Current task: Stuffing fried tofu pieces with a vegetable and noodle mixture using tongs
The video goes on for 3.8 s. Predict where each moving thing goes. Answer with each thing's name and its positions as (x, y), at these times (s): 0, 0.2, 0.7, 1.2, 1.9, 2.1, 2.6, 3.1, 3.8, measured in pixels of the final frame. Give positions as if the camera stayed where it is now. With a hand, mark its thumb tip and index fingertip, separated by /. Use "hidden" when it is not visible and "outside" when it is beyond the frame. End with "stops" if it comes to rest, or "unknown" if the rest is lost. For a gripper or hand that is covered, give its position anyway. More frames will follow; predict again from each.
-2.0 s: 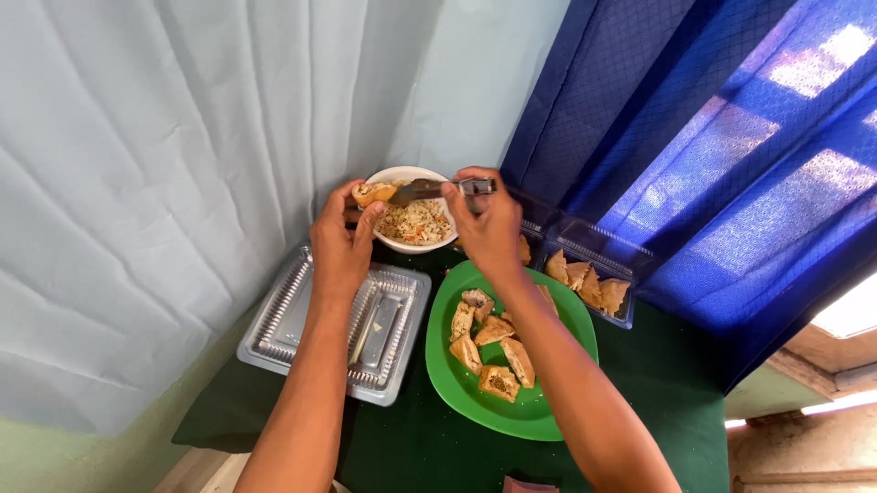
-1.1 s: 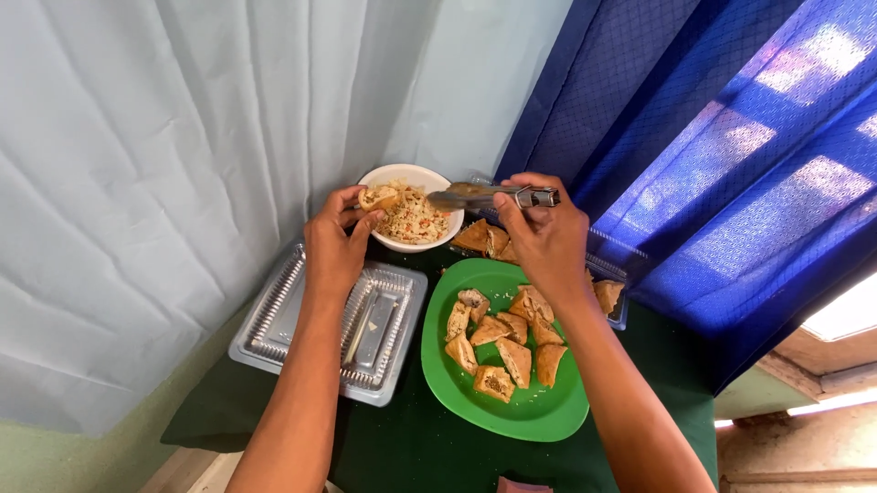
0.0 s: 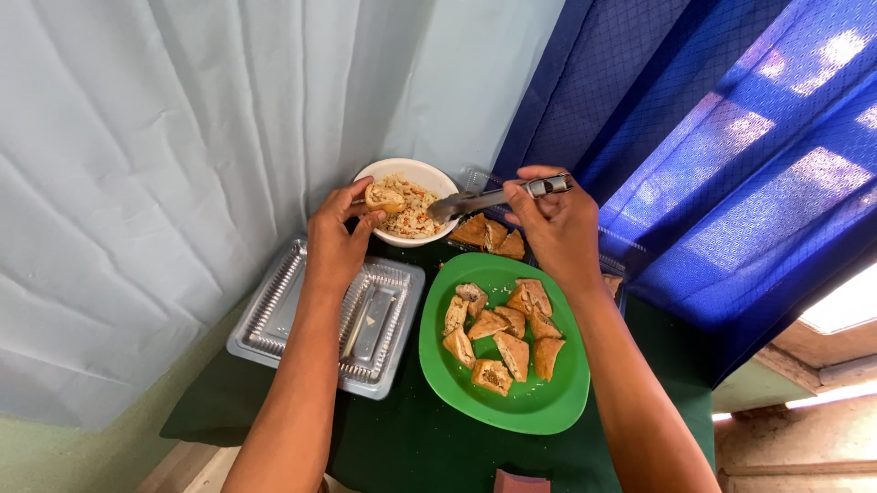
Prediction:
metal tongs: (496, 196) (488, 202) (505, 184) (496, 180) (477, 201) (486, 195) (484, 179) (475, 200) (500, 175)
left hand: (382, 214)/(372, 179) (383, 215)/(373, 181) (387, 219)/(377, 188) (391, 222)/(378, 191) (387, 214)/(371, 185) (388, 217)/(371, 186) (393, 226)/(382, 195) (381, 216)/(368, 186) (384, 223)/(374, 191)
right hand: (509, 189)/(519, 175) (498, 198)/(506, 183) (530, 173)/(535, 165) (523, 170)/(529, 158) (477, 200)/(484, 181) (489, 190)/(499, 173) (510, 164)/(517, 152) (474, 198)/(489, 179) (532, 161)/(534, 154)

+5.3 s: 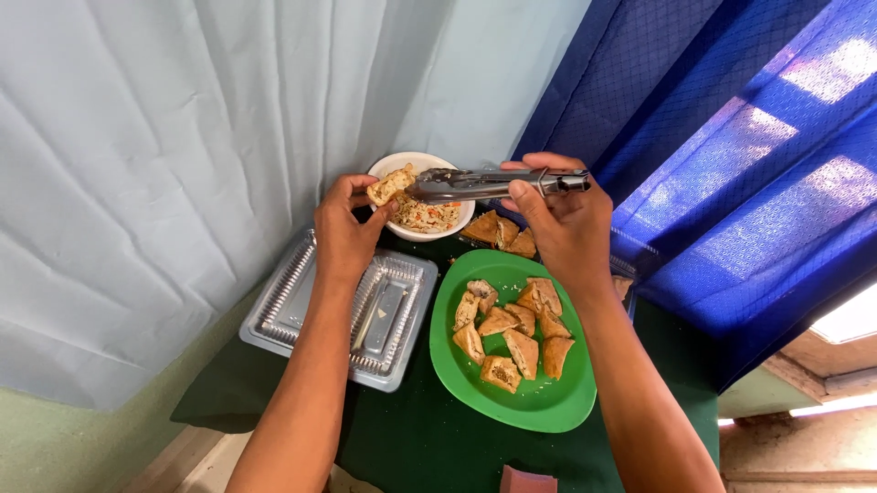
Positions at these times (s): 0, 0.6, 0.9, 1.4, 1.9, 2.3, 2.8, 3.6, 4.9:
metal tongs: (496, 183) (498, 185) (515, 185) (496, 190) (503, 178) (517, 169) (498, 198) (512, 182) (519, 168)
fried tofu piece: (391, 185) (402, 196) (389, 186) (390, 187) (400, 192) (399, 190) (392, 184) (409, 198) (397, 187)
left hand: (397, 206)/(377, 183) (408, 216)/(395, 186) (395, 205)/(372, 173) (397, 205)/(374, 175) (399, 213)/(388, 178) (401, 209)/(387, 178) (398, 204)/(379, 175) (408, 219)/(401, 183) (400, 204)/(385, 174)
right hand: (512, 183)/(526, 161) (513, 181)/(523, 162) (529, 178)/(543, 164) (510, 182)/(519, 175) (530, 174)/(538, 155) (544, 164)/(555, 147) (506, 196)/(512, 178) (537, 181)/(548, 156) (528, 169)/(533, 147)

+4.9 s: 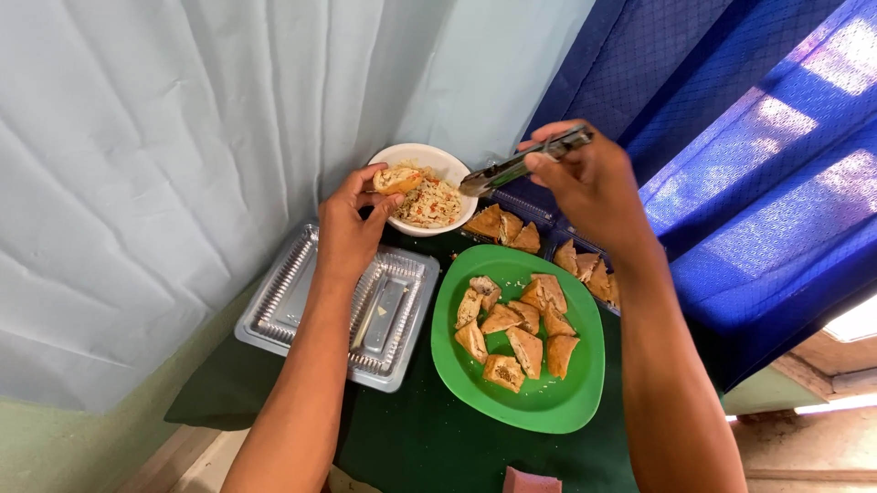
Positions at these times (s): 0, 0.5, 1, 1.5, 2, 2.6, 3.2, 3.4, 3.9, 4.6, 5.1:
metal tongs: (523, 160) (513, 159) (517, 165) (490, 175) (475, 205) (458, 219) (439, 212) (465, 214) stops
fried tofu piece: (397, 179) (405, 188) (400, 187) (395, 191) (367, 180) (353, 176) (383, 175) (394, 204) (443, 286) (427, 307) (429, 305)
left hand: (401, 198)/(386, 167) (404, 209)/(397, 172) (406, 206)/(391, 177) (408, 206)/(383, 187) (376, 200)/(356, 177) (367, 185)/(344, 157) (376, 171)/(359, 167) (394, 199)/(386, 177) (441, 293)/(443, 269) (419, 316)/(426, 293) (416, 312)/(422, 301)
right hand: (533, 161)/(539, 138) (531, 158)/(539, 126) (542, 159)/(549, 136) (499, 185)/(511, 151) (477, 213)/(491, 191) (466, 254)/(472, 213) (439, 225)/(444, 210) (440, 258)/(448, 235) (466, 286)/(462, 271) (439, 314)/(436, 293) (431, 314)/(435, 296)

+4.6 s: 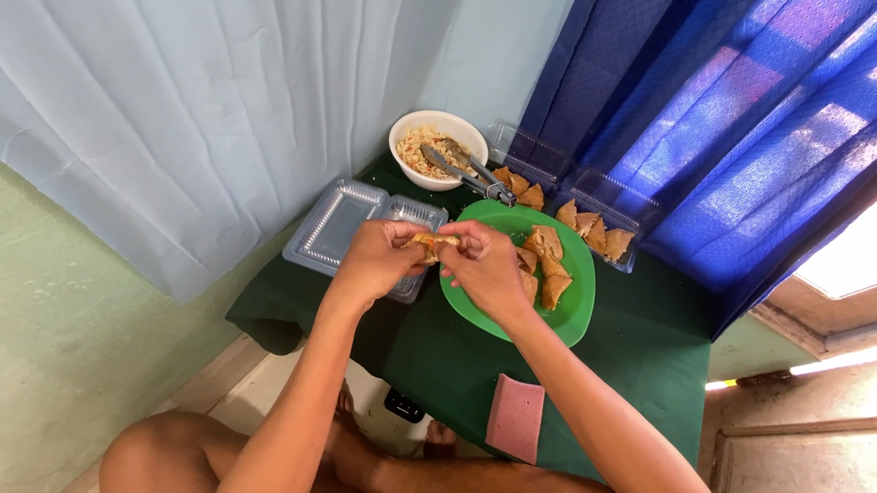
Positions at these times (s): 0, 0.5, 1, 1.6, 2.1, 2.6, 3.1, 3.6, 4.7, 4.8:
metal tongs: (469, 170) (469, 170) (469, 170) (469, 170) (469, 170) (469, 170) (466, 148) (489, 104) (474, 114) (484, 107)
fried tofu piece: (430, 245) (431, 242) (430, 243) (435, 242) (430, 240) (416, 120) (413, 127) (409, 129) stops
left hand: (423, 251)/(430, 235) (420, 245)/(427, 241) (422, 242)/(432, 234) (431, 262)/(434, 224) (431, 258)/(434, 223) (422, 137)/(402, 114) (420, 142)/(401, 120) (416, 142)/(397, 120) stops
right hand: (440, 251)/(439, 235) (433, 249)/(438, 237) (438, 245)/(437, 238) (436, 241)/(443, 239) (448, 232)/(449, 234) (468, 153)/(468, 135) (478, 175)/(488, 160) (481, 102)/(496, 90) (473, 114)/(484, 97) (481, 107)/(496, 93)

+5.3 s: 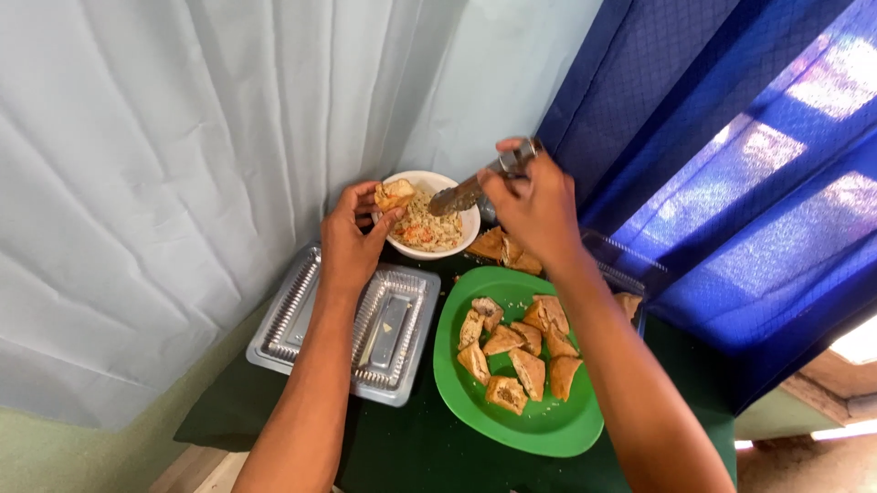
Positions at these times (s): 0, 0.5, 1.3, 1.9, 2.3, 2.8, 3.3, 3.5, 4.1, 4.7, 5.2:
metal tongs: (484, 178) (485, 166) (488, 178) (508, 174) (508, 185) (486, 203) (522, 187) (502, 187) (510, 205) (528, 198) (511, 189)
fried tofu piece: (395, 194) (392, 199) (392, 199) (404, 208) (399, 201) (393, 200) (399, 204) (402, 208) (398, 203) (403, 206) (409, 212)
left hand: (405, 211)/(379, 186) (400, 216)/(375, 191) (399, 214)/(379, 188) (414, 227)/(392, 198) (409, 221)/(384, 195) (405, 218)/(379, 196) (407, 223)/(388, 195) (411, 226)/(393, 197) (408, 221)/(386, 193) (409, 225)/(391, 194) (420, 231)/(403, 199)
right hand: (489, 178)/(499, 149) (486, 167)/(491, 141) (491, 181)/(498, 156) (526, 169)/(540, 149) (520, 180)/(539, 162) (490, 204)/(502, 185) (544, 184)/(555, 172) (522, 180)/(536, 165) (518, 202)/(535, 189) (542, 191)/(556, 177) (534, 183)/(545, 169)

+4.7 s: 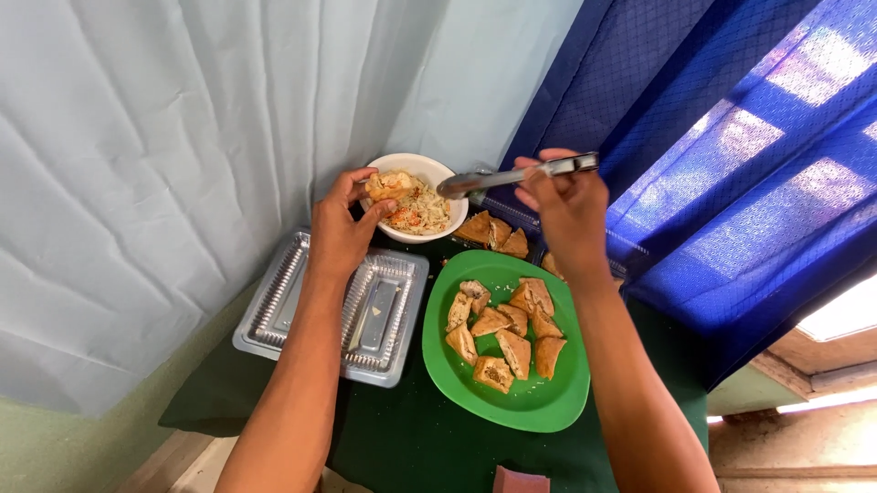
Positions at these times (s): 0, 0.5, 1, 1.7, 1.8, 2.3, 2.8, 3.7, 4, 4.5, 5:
metal tongs: (517, 175) (499, 166) (499, 165) (484, 185) (494, 180) (500, 168) (498, 173) (510, 166) (500, 169) (495, 168) (499, 181)
left hand: (396, 205)/(378, 173) (408, 211)/(390, 178) (401, 205)/(383, 174) (389, 195)/(365, 165) (390, 195)/(369, 166) (403, 211)/(392, 172) (404, 212)/(396, 172) (409, 210)/(393, 174) (409, 213)/(394, 177) (408, 211)/(392, 177) (391, 196)/(370, 166)
right hand: (530, 168)/(544, 154) (522, 159)/(534, 145) (519, 160)/(534, 144) (492, 176)/(507, 162) (507, 172)/(521, 156) (516, 167)/(533, 142) (514, 169)/(527, 148) (533, 157)/(547, 143) (515, 162)/(533, 142) (511, 162)/(528, 142) (506, 176)/(526, 156)

